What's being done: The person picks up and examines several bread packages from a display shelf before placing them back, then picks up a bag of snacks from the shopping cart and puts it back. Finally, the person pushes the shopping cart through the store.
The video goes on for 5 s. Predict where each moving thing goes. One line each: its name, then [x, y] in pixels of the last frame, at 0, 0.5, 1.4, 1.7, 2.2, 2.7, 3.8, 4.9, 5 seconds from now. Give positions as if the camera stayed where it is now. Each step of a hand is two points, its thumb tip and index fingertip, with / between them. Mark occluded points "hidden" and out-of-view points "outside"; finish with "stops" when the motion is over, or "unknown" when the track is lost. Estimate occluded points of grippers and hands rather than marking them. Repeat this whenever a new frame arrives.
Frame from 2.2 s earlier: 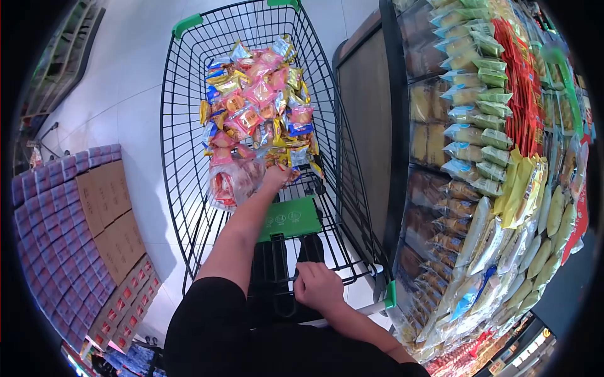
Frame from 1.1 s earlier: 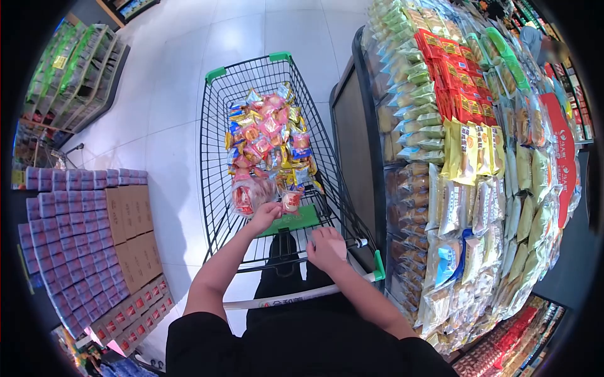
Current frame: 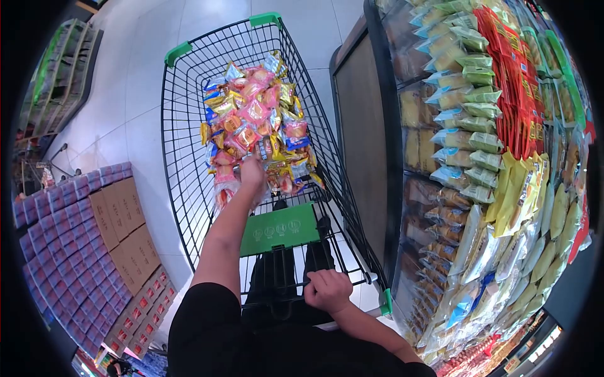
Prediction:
black wire shopping cart with green trim: [261, 160] [264, 157] [263, 192] [263, 192] [261, 222] [261, 233] [293, 323] [304, 368] [309, 371]
blue and yellow bread bun package: [262, 151] [264, 149] [288, 283] [295, 311] [338, 320] [336, 317] [336, 364] [344, 374] [347, 375]
left hand: [261, 160]/[259, 160] [263, 160]/[257, 162] [300, 338]/[292, 339] [313, 361]/[308, 364] outside [257, 366]/[252, 361] outside outside outside
right hand: [313, 281]/[312, 277] [314, 275]/[313, 272] [321, 320]/[324, 306] [328, 332]/[326, 319] [350, 360]/[343, 355] [341, 360]/[343, 354] outside outside outside

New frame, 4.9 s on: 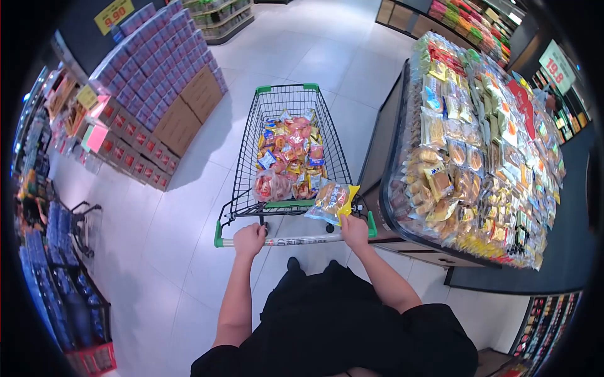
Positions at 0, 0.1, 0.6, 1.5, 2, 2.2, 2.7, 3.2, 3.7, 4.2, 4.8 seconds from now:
black wire shopping cart with green trim: [291, 165] [291, 176] [306, 215] [374, 84] [374, 26] [369, 21] [368, 27] [365, 26] [390, 25] [390, 25] [386, 35]
blue and yellow bread bun package: [332, 201] [334, 214] [363, 250] [406, 108] [382, 31] [378, 25] [379, 37] [372, 39] [395, 49] [432, 66] [522, 140]
left hand: [263, 227]/[258, 233] [267, 243]/[262, 249] [305, 296]/[302, 300] [361, 105]/[357, 109] [348, 20]/[345, 22] [343, 16]/[341, 18] [334, 28]/[331, 30] [333, 32]/[331, 35] [390, 34]/[388, 45] [425, 56]/[427, 58] [373, 61]/[374, 58]
right hand: [342, 216]/[345, 223] [345, 229]/[349, 235] [376, 265]/[380, 267] [413, 118]/[415, 126] [383, 33]/[383, 38] [378, 27]/[378, 30] [379, 38]/[378, 43] [376, 42]/[375, 43] [414, 45]/[407, 46] [434, 67]/[433, 69] [523, 147]/[523, 150]

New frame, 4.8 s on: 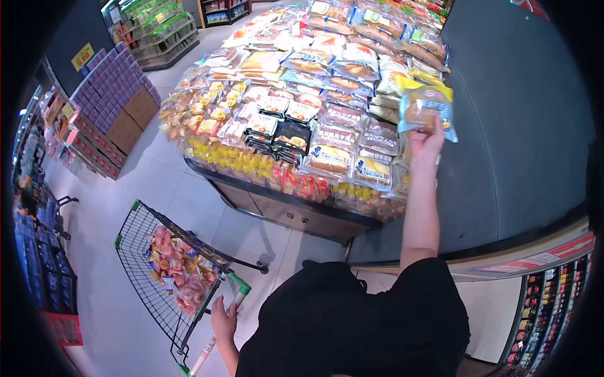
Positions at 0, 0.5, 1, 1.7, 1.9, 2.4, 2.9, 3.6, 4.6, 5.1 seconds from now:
black wire shopping cart with green trim: [179, 278] [180, 277] [179, 279] [182, 283] [179, 280] [180, 278] [180, 285] [177, 281] [191, 275] [190, 270]
blue and yellow bread bun package: [426, 109] [439, 99] [433, 98] [431, 121] [434, 114] [437, 96] [426, 92] [437, 101] stops
left hand: [233, 306]/[221, 297] [243, 305]/[233, 298] [242, 305]/[233, 299] [248, 304]/[240, 302] [247, 305]/[241, 302] [244, 304]/[239, 300] [245, 308]/[240, 304] [245, 298]/[238, 291] [212, 323]/[213, 326] [213, 320]/[215, 325]
right hand: [438, 117]/[432, 112] [447, 98]/[448, 104] [439, 103]/[438, 104] [400, 129]/[411, 128] [425, 118]/[437, 121] [431, 93]/[434, 96] [424, 105]/[429, 100] [241, 285]/[241, 282] [260, 256]/[257, 255] [426, 60]/[428, 58]

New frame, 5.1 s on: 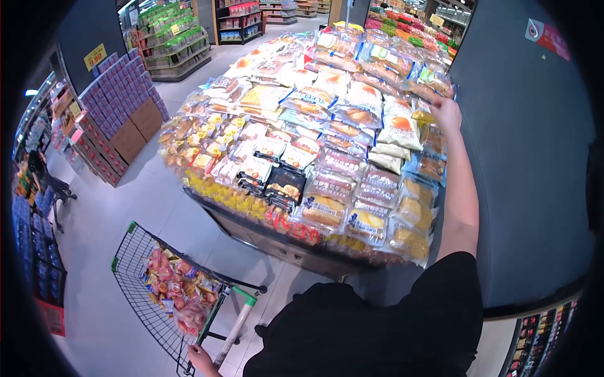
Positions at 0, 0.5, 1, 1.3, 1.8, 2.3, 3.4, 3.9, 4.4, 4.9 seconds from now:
black wire shopping cart with green trim: [177, 294] [180, 296] [180, 301] [177, 307] stops
clear and yellow sliced toast package: [426, 114] [424, 110] [401, 83] [218, 282] [229, 322] [227, 317] [239, 313] [252, 319] [249, 315] [247, 313]
left hand: [195, 345]/[196, 350] [200, 345]/[200, 349] [181, 349]/[188, 348] [197, 334]/[213, 304] [222, 332]/[219, 317] [217, 325]/[219, 313] [248, 328]/[235, 310] [259, 332]/[251, 316] [253, 340]/[239, 317] [249, 339]/[238, 317]
right hand: [433, 107]/[436, 104] [430, 113]/[429, 111] [425, 74]/[419, 68] [261, 270]/[249, 271] [248, 327]/[243, 317] [249, 312]/[247, 311] [253, 317]/[250, 304] [258, 325]/[265, 320] [264, 310]/[264, 314] [269, 301]/[265, 312]

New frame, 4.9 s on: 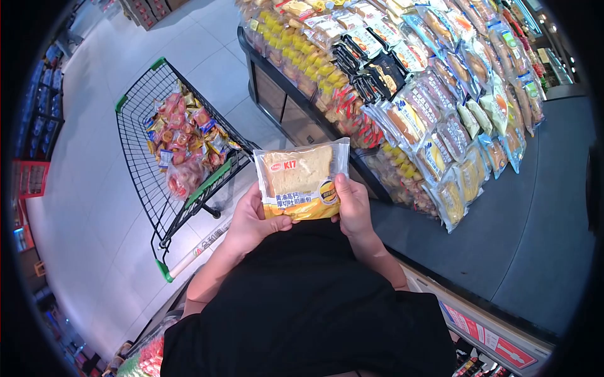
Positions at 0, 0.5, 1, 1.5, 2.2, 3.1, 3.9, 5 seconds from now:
black wire shopping cart with green trim: [186, 158] [186, 158] [186, 158] [186, 158] [186, 158] [185, 139] [181, 161] [144, 147]
clear and yellow sliced toast package: [302, 181] [301, 172] [305, 170] [317, 166] [334, 141] [530, 117] [525, 117] hidden
left hand: [291, 219]/[284, 183] [282, 209]/[281, 195] [290, 211]/[290, 198] [297, 196]/[297, 189] [296, 175]/[296, 182] [238, 190]/[236, 187] [239, 205]/[239, 202] [169, 178]/[172, 181]
right hand: [342, 175]/[322, 189] [342, 165]/[320, 177] [346, 163]/[327, 170] [360, 159]/[338, 172] [364, 170]/[350, 149] [530, 123]/[525, 120] [534, 93]/[538, 94] [213, 173]/[209, 171]

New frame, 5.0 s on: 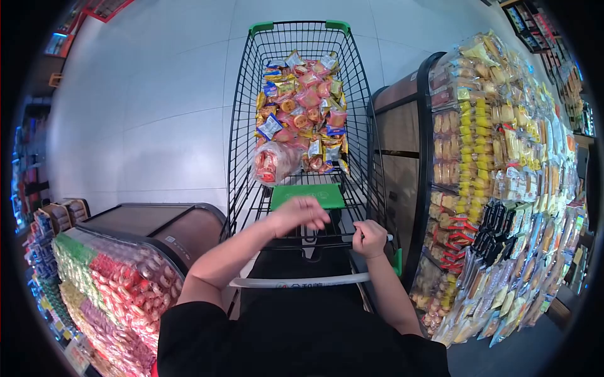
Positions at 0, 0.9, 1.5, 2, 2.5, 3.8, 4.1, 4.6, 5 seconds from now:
black wire shopping cart with green trim: [302, 141] [310, 136] [307, 181] [316, 211] [291, 238] [241, 268] [241, 277] [243, 281] [245, 283]
clear plastic bag of red snacks: [277, 162] [277, 156] [280, 230] [279, 347] [257, 376] [231, 376] outside outside [224, 312]
left hand: [321, 212]/[320, 215] [276, 171]/[274, 170] [251, 249]/[249, 261] [248, 364]/[248, 351] outside outside outside outside [228, 320]/[228, 319]
right hand: [360, 228]/[357, 224] [361, 229]/[359, 225] [354, 245]/[352, 245] [337, 261]/[339, 262] [342, 278]/[339, 278] [301, 302]/[302, 294] [301, 312]/[300, 300] [305, 315]/[304, 304] [309, 318]/[307, 307]

